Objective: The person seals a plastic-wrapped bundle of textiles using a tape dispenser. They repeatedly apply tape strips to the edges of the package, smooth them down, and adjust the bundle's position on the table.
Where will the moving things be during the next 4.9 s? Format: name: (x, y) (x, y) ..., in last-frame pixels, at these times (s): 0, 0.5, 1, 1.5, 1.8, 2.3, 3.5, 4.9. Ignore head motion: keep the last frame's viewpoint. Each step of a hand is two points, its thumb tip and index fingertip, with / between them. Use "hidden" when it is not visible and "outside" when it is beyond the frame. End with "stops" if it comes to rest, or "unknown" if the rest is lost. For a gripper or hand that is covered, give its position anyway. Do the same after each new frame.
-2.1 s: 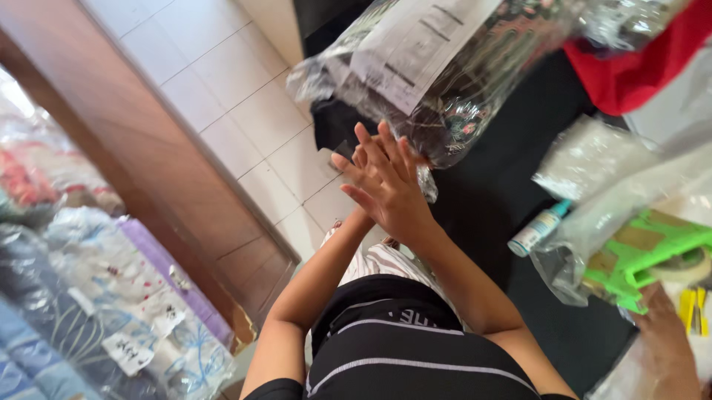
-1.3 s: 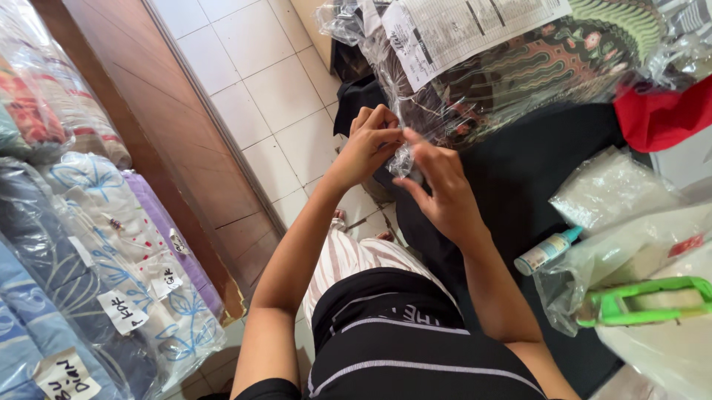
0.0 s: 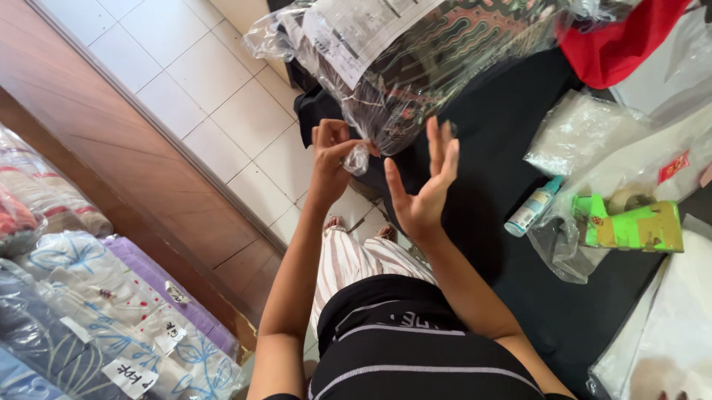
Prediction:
plastic-wrapped textile bundle with paper label: (412, 50) (419, 53) (442, 49) (446, 51) (453, 50) (464, 61) (454, 64) (440, 59)
left hand: (364, 156)/(374, 147) (380, 169)/(398, 161) (479, 152)/(500, 144) (486, 150)/(515, 135) (469, 142)/(511, 129) (516, 141)/(561, 124) (507, 166)/(516, 154) (475, 130)/(494, 103)
right hand: (391, 162)/(452, 139) (411, 168)/(477, 143) (513, 132)/(592, 114) (502, 159)/(568, 133) (516, 158)/(578, 131) (541, 173)/(599, 164) (517, 159)/(564, 149) (489, 156)/(484, 154)

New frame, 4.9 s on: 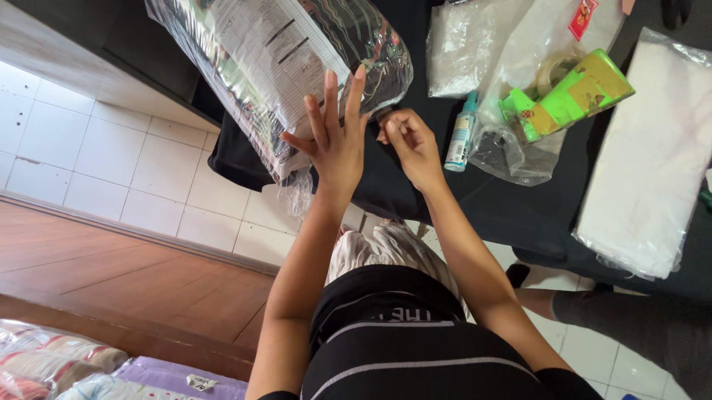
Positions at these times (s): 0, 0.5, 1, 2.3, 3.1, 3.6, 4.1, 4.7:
plastic-wrapped textile bundle with paper label: (287, 67) (289, 67) (289, 63) (292, 62) (300, 57) (301, 50) (277, 33) (301, 30)
left hand: (364, 107)/(355, 79) (367, 106)/(357, 78) (368, 106)/(357, 75) (371, 104)/(366, 73) (357, 103)/(368, 66) (349, 140)/(305, 100) (373, 136)/(357, 95) (416, 152)/(424, 130)
right hand: (389, 124)/(385, 124) (384, 111)/(377, 119) (379, 103)/(374, 119) (367, 118)/(430, 47) (378, 100)/(462, 32) (380, 102)/(448, 50) (402, 115)/(451, 73) (423, 145)/(430, 122)

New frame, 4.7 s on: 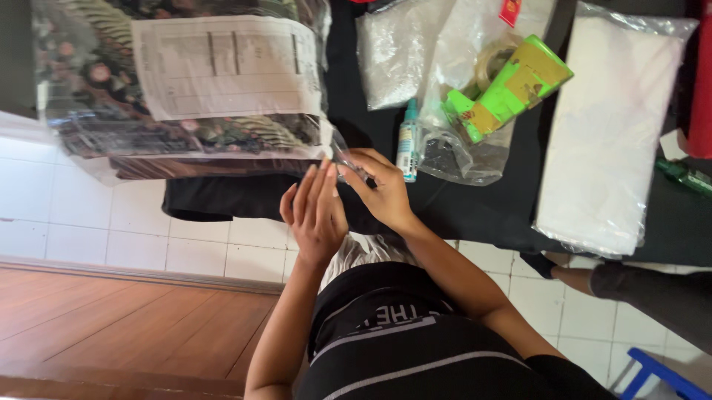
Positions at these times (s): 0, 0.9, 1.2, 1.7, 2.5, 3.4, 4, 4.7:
green tape dispenser: (512, 89) (527, 80) (505, 77) (459, 85) (460, 83) (464, 90) stops
left hand: (331, 187)/(331, 165) (437, 154)/(451, 136) (439, 137)/(442, 98) (461, 156)/(460, 130) (459, 156)/(459, 133) (466, 155)/(464, 132) (466, 157)/(465, 134) (462, 162)/(469, 137)
right hand: (341, 174)/(343, 149) (467, 121)/(477, 112) (502, 128)/(527, 122) (478, 153)/(492, 117) (484, 136)/(480, 141) (488, 177)/(479, 182) (485, 161)/(476, 186) (486, 171)/(476, 193)

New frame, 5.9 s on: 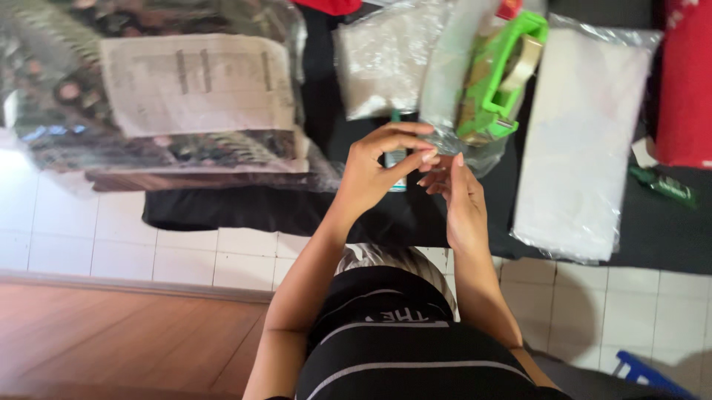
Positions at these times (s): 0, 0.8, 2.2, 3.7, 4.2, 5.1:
plastic-wrapped textile bundle with paper label: (156, 89) (156, 89) (156, 89) (174, 95) (174, 100) (165, 103)
strip of clear tape: (443, 156) (345, 182) (284, 253) hidden hidden hidden
left hand: (429, 161)/(432, 144) (334, 196)/(329, 183) (315, 208)/(308, 183) (272, 217)/(288, 159) (286, 205)/(293, 160) (281, 198)/(289, 156)
right hand: (464, 160)/(431, 162) (374, 173)/(353, 161) (286, 253)/(295, 252) (295, 204)/(297, 193) (317, 213)/(307, 186) (277, 217)/(288, 178)

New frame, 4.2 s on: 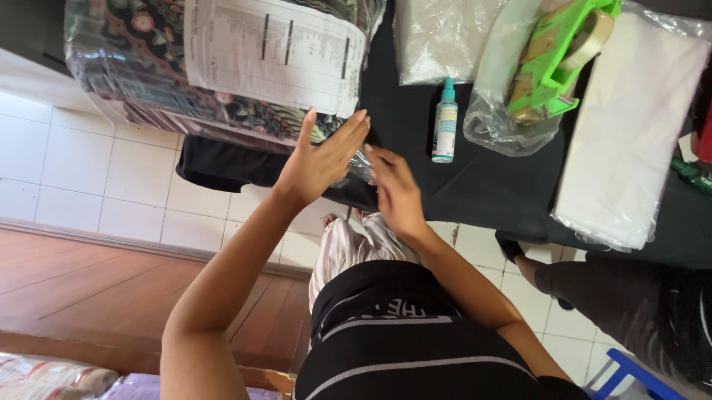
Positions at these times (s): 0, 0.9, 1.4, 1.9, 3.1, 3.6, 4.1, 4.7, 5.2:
plastic-wrapped textile bundle with paper label: (222, 56) (213, 60) (217, 62) (215, 68) (214, 68) (211, 63) (206, 65) (200, 72) (196, 72)
left hand: (344, 171)/(364, 123) (339, 164)/(362, 119) (337, 177)/(364, 122) (343, 167)/(350, 129) (343, 154)/(356, 130) (337, 161)/(341, 156) (332, 156)/(339, 154) (335, 160)/(346, 132) (323, 165)/(329, 147)
right hand: (377, 180)/(375, 151) (346, 179)/(369, 137) (342, 171)/(361, 158) (349, 169)/(350, 159) (354, 159)/(358, 162) (402, 159)/(391, 150) (358, 164)/(348, 149) (354, 162)/(345, 164) (350, 161)/(345, 169)

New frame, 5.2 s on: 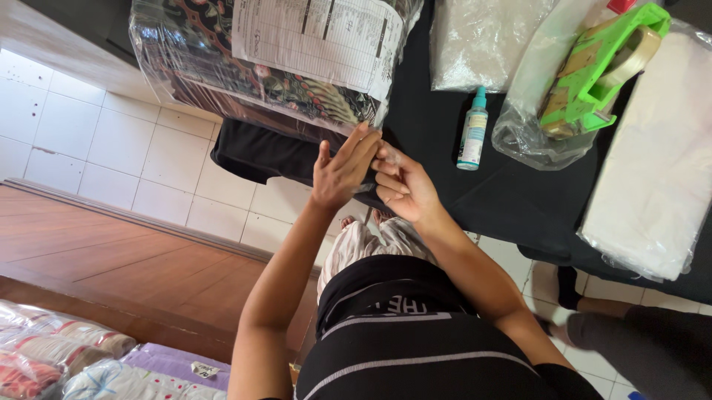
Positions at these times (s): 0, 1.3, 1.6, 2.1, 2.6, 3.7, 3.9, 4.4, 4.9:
plastic-wrapped textile bundle with paper label: (267, 44) (312, 18) (314, 33) (309, 41) (300, 38) (316, 37) (318, 39) (318, 47) (316, 46)
strip of clear tape: hidden hidden hidden hidden hidden hidden hidden (324, 168) (300, 179)
left hand: (366, 150)/(375, 133) (321, 142)/(330, 136) (322, 146)/(325, 138) (316, 152)/(323, 134) (330, 154)/(321, 143) (339, 131)/(345, 114) (339, 129)/(346, 107) (339, 124)/(340, 102) (340, 124)/(341, 102)
right hand: (392, 151)/(386, 157) (419, 9)/outside (347, 159)/(345, 137) (349, 141)/(350, 138) (342, 123)/(342, 121) (377, 129)/(390, 102) (375, 130)/(392, 102) (334, 173)/(331, 157) (311, 191)/(314, 183)

